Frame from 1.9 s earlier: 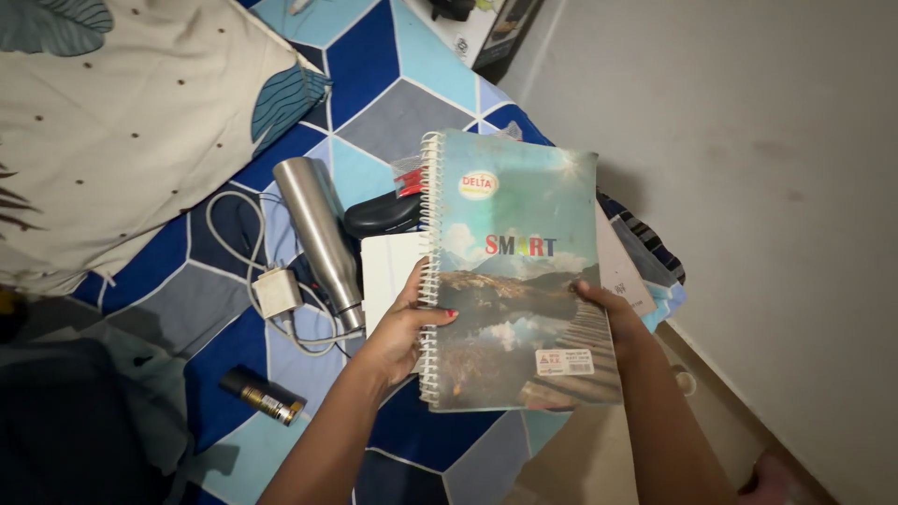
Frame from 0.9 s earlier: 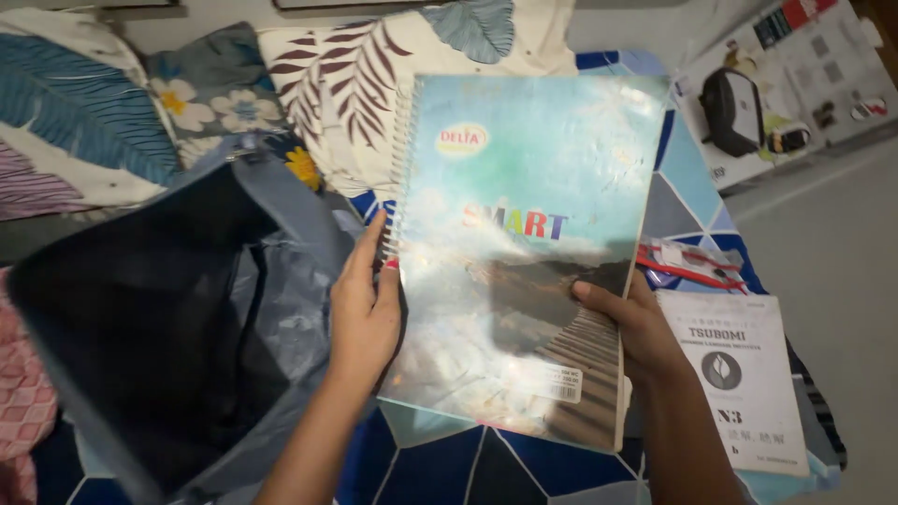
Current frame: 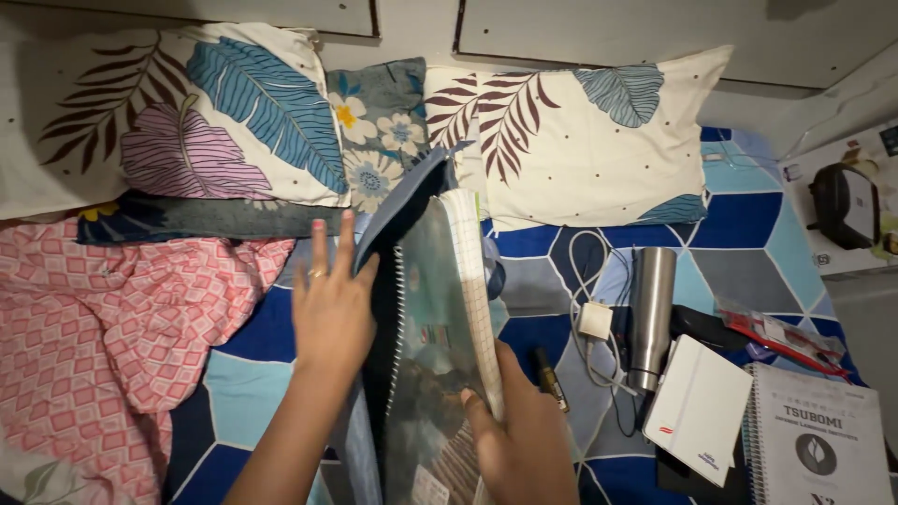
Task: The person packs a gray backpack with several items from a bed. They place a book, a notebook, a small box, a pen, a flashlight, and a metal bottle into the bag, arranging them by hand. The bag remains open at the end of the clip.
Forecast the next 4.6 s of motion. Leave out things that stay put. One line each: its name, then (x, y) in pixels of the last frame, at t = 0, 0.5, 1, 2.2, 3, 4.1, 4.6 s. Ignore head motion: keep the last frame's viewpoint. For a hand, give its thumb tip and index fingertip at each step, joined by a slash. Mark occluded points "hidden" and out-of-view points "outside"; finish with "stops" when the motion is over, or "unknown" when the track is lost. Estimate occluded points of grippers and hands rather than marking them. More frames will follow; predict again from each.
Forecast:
teal SMART spiral notebook: (442, 351) (394, 289) (387, 243) (396, 268) (445, 314) (449, 324) (429, 288)
gray-blue fabric bag: (393, 309) (425, 321) (425, 323) (413, 331) (438, 337) stops
left hand: (355, 296)/(370, 251) (358, 295)/(368, 213) (392, 292)/(401, 258) (386, 323)/(410, 264) (412, 330)/(421, 298) (423, 340)/(422, 310) (410, 328)/(406, 319)
right hand: (467, 393)/(489, 337) (387, 318)/(409, 305) (376, 328)/(378, 324) (418, 341)/(439, 313) (429, 356)/(439, 343) (459, 348)/(468, 354) (435, 326)/(451, 321)

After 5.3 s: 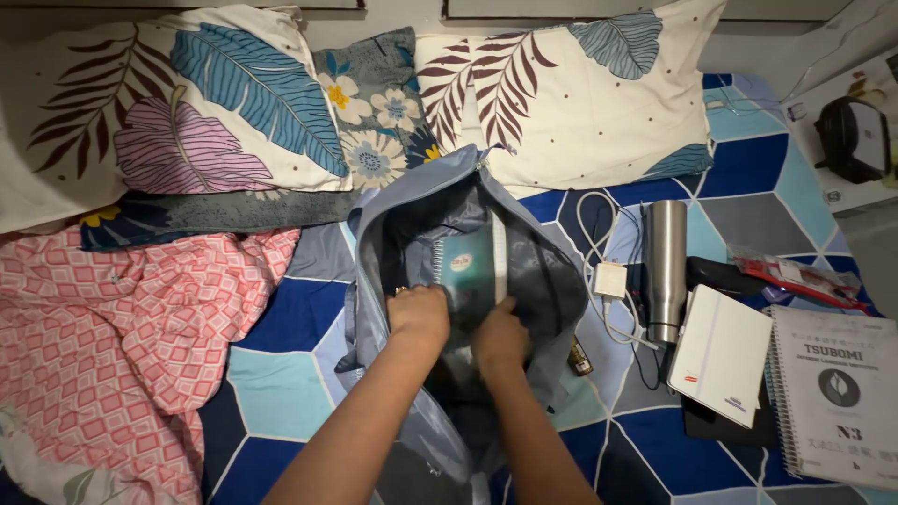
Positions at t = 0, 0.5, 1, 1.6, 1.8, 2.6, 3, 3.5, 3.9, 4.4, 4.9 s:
teal SMART spiral notebook: (473, 281) (482, 280) (500, 274) (500, 274) (500, 274) (500, 274) (500, 274) hidden hidden hidden hidden
white TSUBOMI N3 spiral book: (838, 396) (838, 396) (838, 396) (838, 396) (838, 396) (838, 396) (838, 396) (838, 396) (838, 396) (844, 396) outside
gray-blue fabric bag: (463, 309) (472, 312) (500, 294) stops
left hand: (436, 312)/(431, 294) (458, 319)/(454, 299) (509, 302)/(515, 256) (595, 297)/(623, 245) (635, 306)/(673, 256) (823, 381)/(875, 351) (868, 407)/outside (877, 409)/outside (860, 398)/outside (855, 399)/outside outside
right hand: (481, 324)/(509, 307) (507, 332)/(530, 311) (523, 310)/(541, 270) (620, 303)/(640, 257) (659, 314)/(689, 268) (847, 399)/outside (896, 416)/outside (873, 411)/outside (887, 394)/outside outside/(897, 405) outside

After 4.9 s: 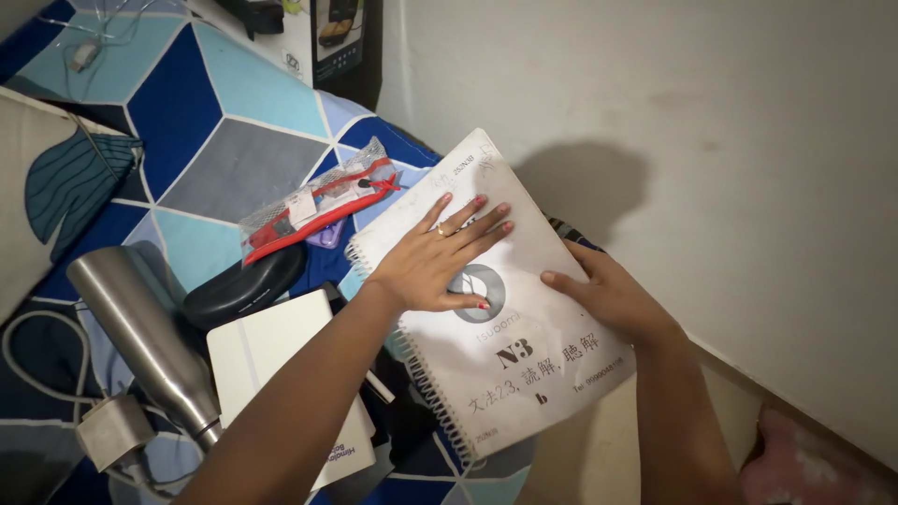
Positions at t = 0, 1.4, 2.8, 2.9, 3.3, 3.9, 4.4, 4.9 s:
white TSUBOMI N3 spiral book: (485, 299) outside (132, 501) outside outside stops
left hand: (489, 311)/(508, 223) outside (109, 493)/(76, 486) outside/(52, 497) outside outside outside outside
right hand: (542, 275)/(540, 250) outside outside outside outside outside outside outside

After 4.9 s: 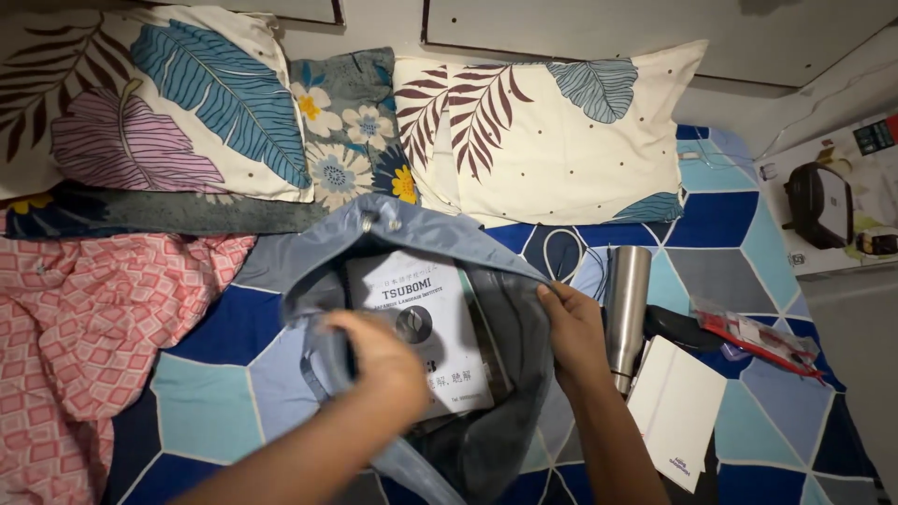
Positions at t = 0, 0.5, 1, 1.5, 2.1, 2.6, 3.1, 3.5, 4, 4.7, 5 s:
white TSUBOMI N3 spiral book: (418, 330) (431, 263) (430, 264) (456, 342) (445, 261) (438, 335) (426, 330) (424, 327) (424, 326) (420, 321) (425, 317)
gray-blue fabric bag: (421, 344) (441, 334) (439, 330) (436, 336) (452, 335) (464, 345) (457, 325) (457, 315) (452, 309) (445, 293) (442, 293)
left hand: (448, 341)/(433, 311) (497, 326)/(478, 293) (489, 321)/(477, 293) (439, 310)/(432, 286) (486, 316)/(470, 277) (378, 309)/(394, 258) (358, 321)/(354, 261) (346, 325)/(345, 247) (343, 329)/(340, 247) (335, 326)/(336, 240) (329, 318)/(332, 239)
right hand: (542, 289)/(526, 289) (540, 280)/(527, 283) (543, 276)/(529, 278) (564, 276)/(549, 273) (569, 275)/(559, 276) (573, 278)/(578, 266) (457, 336)/(473, 324) (455, 331)/(462, 330) (458, 341)/(470, 323) (468, 334)/(475, 348) (475, 334)/(475, 348)

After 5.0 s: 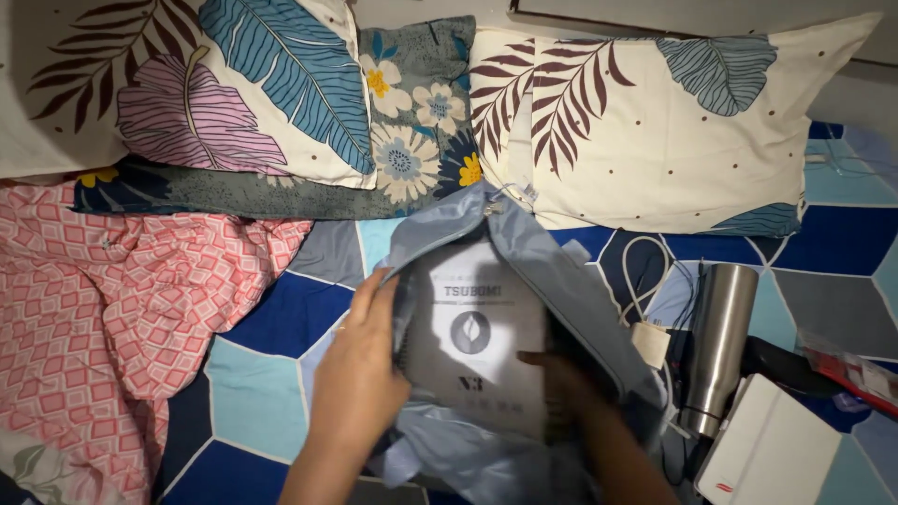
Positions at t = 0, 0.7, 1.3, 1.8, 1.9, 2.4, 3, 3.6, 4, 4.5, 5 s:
white TSUBOMI N3 spiral book: (474, 339) (458, 325) (484, 349) (476, 349) (476, 347) (481, 350) (461, 363) (457, 366) (460, 380) (495, 475) (495, 475)
gray-blue fabric bag: (512, 348) (497, 350) (503, 350) (495, 345) (486, 343) (493, 346) (486, 355) (506, 372) (497, 377) (493, 415) (493, 415)
left hand: (380, 365)/(388, 274) (495, 404)/(490, 370) outside outside outside outside outside (457, 500)/(440, 462) (490, 499)/(480, 467) (489, 379)/(504, 308) (443, 321)/(477, 272)
right hand: (526, 359)/(525, 374) (499, 386)/(499, 376) (524, 370)/(544, 356) (518, 386)/(537, 369) (511, 389)/(529, 374) (508, 391)/(511, 387) (509, 387)/(513, 380) (584, 414)/(594, 389) (525, 482)/(520, 409) (509, 366)/(519, 301) (626, 327)/(565, 272)

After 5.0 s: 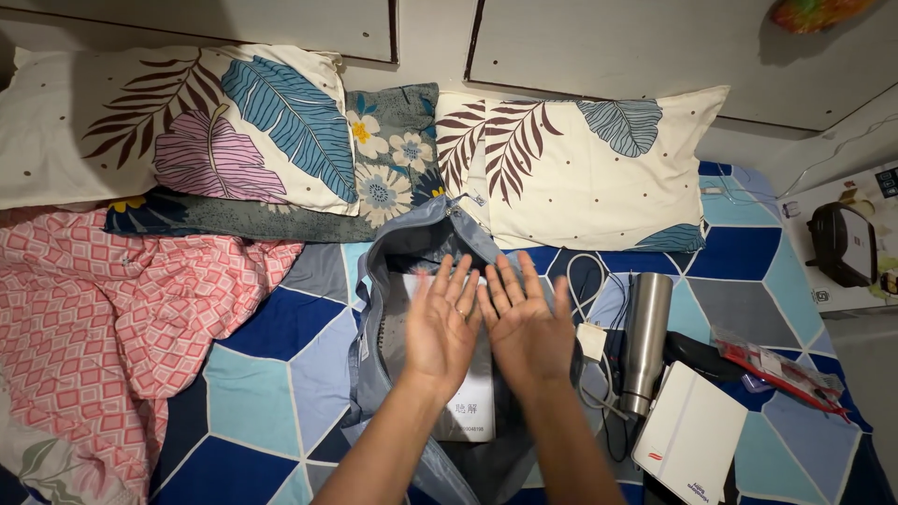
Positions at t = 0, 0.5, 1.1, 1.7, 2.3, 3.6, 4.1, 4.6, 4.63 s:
left hand: (427, 278)/(451, 254) (349, 277)/(432, 224) (484, 294)/(464, 232) (480, 296)/(467, 243) (412, 284)/(445, 255) (336, 311)/(353, 259) (451, 335)/(468, 277) (485, 376)/(508, 307) (487, 378)/(510, 308)
right hand: (554, 277)/(516, 252) (591, 280)/(519, 233) (489, 295)/(536, 239) (492, 291)/(524, 246) (578, 292)/(509, 258) (581, 273)/(589, 279) (466, 354)/(487, 292) (499, 385)/(516, 316) (500, 388)/(517, 318)

